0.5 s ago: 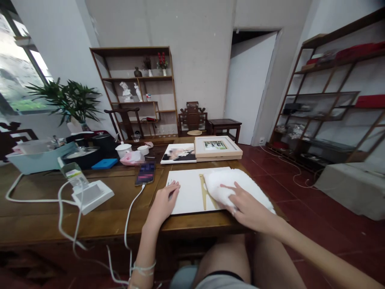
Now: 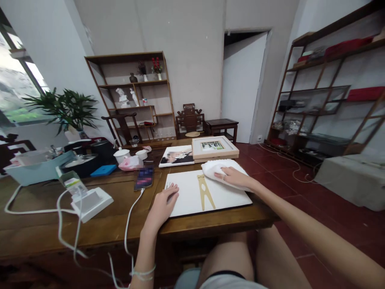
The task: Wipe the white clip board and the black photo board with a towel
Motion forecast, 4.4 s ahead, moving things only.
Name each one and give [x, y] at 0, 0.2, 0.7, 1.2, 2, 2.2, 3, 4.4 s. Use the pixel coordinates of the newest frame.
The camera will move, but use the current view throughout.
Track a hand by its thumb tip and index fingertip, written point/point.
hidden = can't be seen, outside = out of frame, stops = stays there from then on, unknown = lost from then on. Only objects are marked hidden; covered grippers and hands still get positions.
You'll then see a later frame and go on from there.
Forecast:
white towel: [224, 172] [222, 170] [235, 189] [223, 172] [222, 170] [226, 182] [227, 175] [225, 177]
right hand: [215, 175]/[219, 180] [213, 178]/[215, 182] [229, 203]/[230, 207] [216, 180]/[215, 183] [214, 174]/[217, 178] [220, 190]/[222, 196] [220, 186]/[216, 186] [220, 185]/[223, 187]

